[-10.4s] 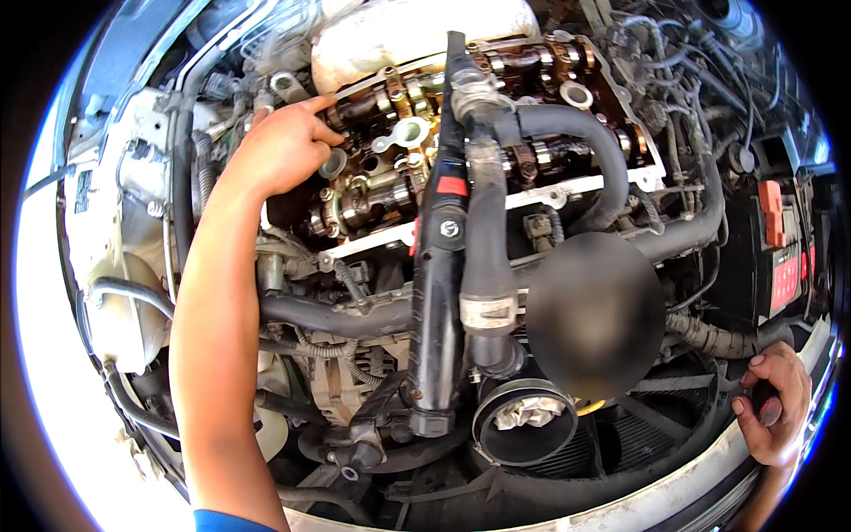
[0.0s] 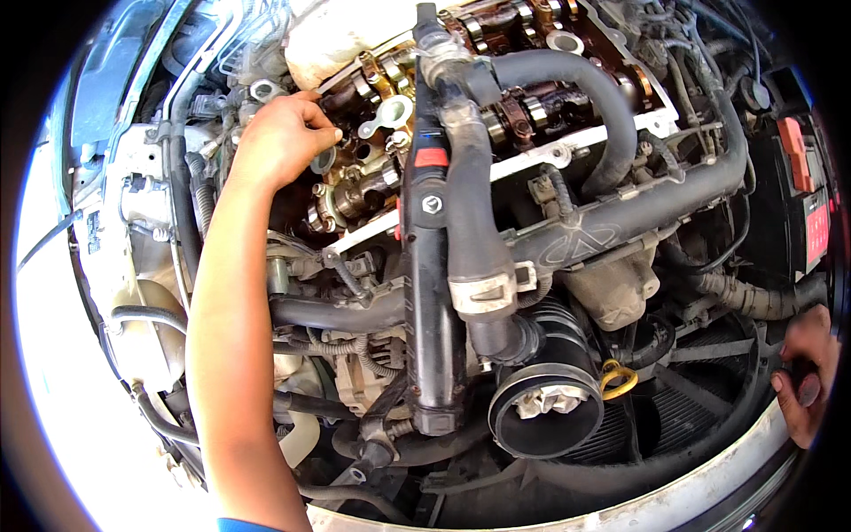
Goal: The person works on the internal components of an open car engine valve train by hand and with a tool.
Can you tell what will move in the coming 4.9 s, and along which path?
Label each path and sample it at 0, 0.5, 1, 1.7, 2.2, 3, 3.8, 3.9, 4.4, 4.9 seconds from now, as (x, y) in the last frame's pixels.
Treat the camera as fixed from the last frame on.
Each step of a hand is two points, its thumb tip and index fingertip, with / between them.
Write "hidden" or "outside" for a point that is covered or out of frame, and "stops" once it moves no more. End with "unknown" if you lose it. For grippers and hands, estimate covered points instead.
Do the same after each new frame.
screwdriver with red and black handle: (803, 383) hidden hidden (796, 387) (794, 386) (792, 386) (792, 388) (793, 389) (791, 390) (790, 370)
left hand: (332, 136)/(322, 130) (327, 135)/(322, 125) (335, 136)/(323, 131) (336, 139)/(327, 137) (335, 139)/(326, 135) (334, 138)/(326, 133) (335, 138)/(327, 134) (336, 137)/(329, 134) (332, 138)/(326, 135) (304, 167)/(322, 135)

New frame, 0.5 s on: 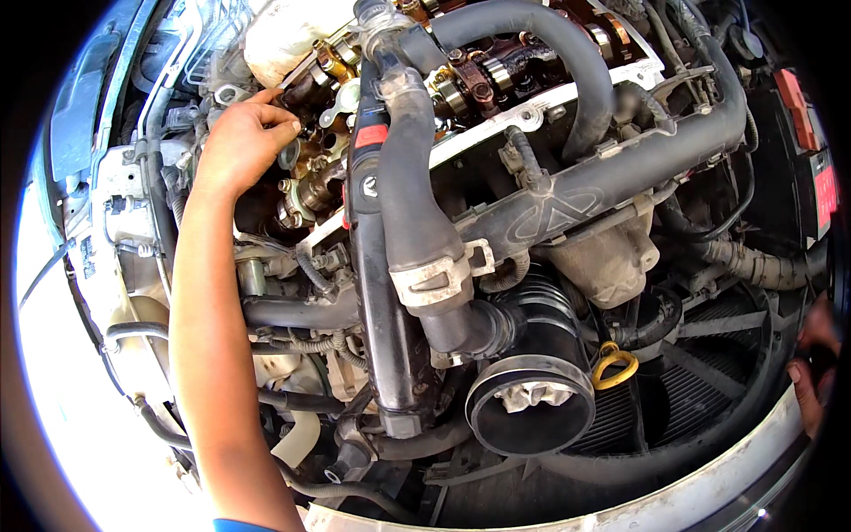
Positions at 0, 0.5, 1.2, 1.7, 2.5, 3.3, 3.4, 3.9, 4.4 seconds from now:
screwdriver with red and black handle: hidden hidden (814, 373) (812, 372) (810, 373) (810, 375) (811, 376) (810, 379) (809, 354)
left hand: (298, 127)/(294, 117) (306, 127)/(294, 123) (308, 130)/(300, 129) (307, 130)/(298, 127) (306, 129)/(298, 125) (307, 129)/(300, 126) (308, 128)/(302, 125) (303, 130)/(298, 127) (277, 162)/(294, 128)

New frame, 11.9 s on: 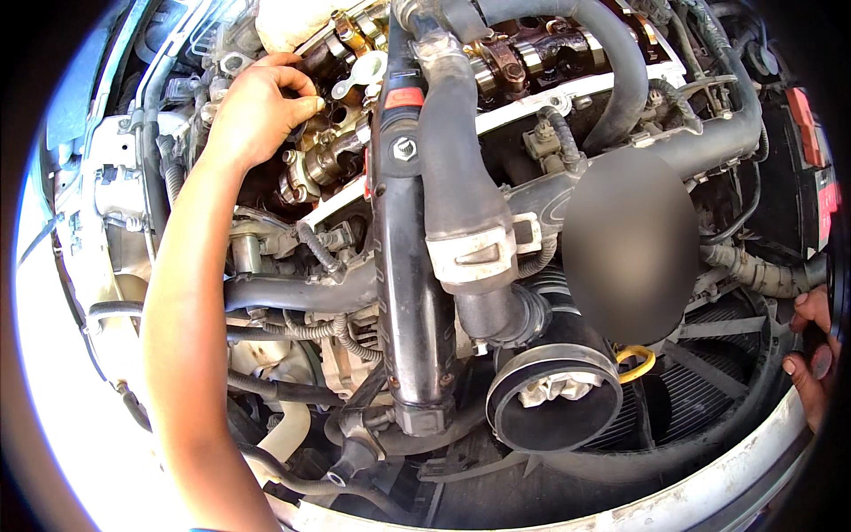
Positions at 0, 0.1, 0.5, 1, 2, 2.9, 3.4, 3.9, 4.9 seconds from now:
left hand: (313, 104)/(304, 95) (318, 99)/(310, 90) (319, 99)/(308, 90) (316, 102)/(292, 72) (316, 102)/(282, 48) (301, 91)/(321, 59) (303, 85)/(328, 65) (296, 81)/(323, 62) (310, 86)/(331, 73)
right hand: (783, 366)/(809, 286) (791, 367)/(801, 309) (793, 372)/(808, 296) (782, 376)/(800, 304) (780, 381)/(798, 321) (781, 382)/(801, 323) (785, 374)/(804, 316) (785, 369)/(802, 305) (788, 365)/(797, 314)

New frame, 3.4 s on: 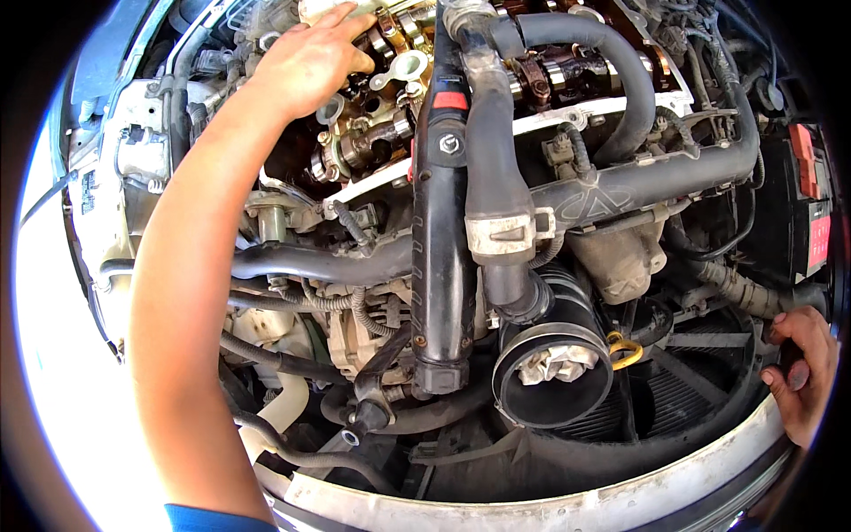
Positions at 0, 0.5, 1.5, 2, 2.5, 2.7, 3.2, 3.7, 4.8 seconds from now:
screwdriver with red and black handle: (793, 366) (793, 366) (794, 369) (794, 368) (795, 369) (794, 368) (802, 339) hidden (377, 127)
left hand: (335, 74)/(361, 58) (329, 69)/(357, 55) (341, 75)/(363, 66) (338, 75)/(360, 69) (334, 81)/(357, 66) (337, 80)/(359, 66) (352, 75)/(369, 68) (392, 53)/(397, 50) (370, 57)/(382, 32)
right hand: (765, 384)/(785, 331) (765, 377)/(783, 319) (768, 373)/(777, 325) (768, 372)/(777, 323) (763, 381)/(786, 324) (769, 386)/(783, 331) (773, 369)/(801, 320) unknown

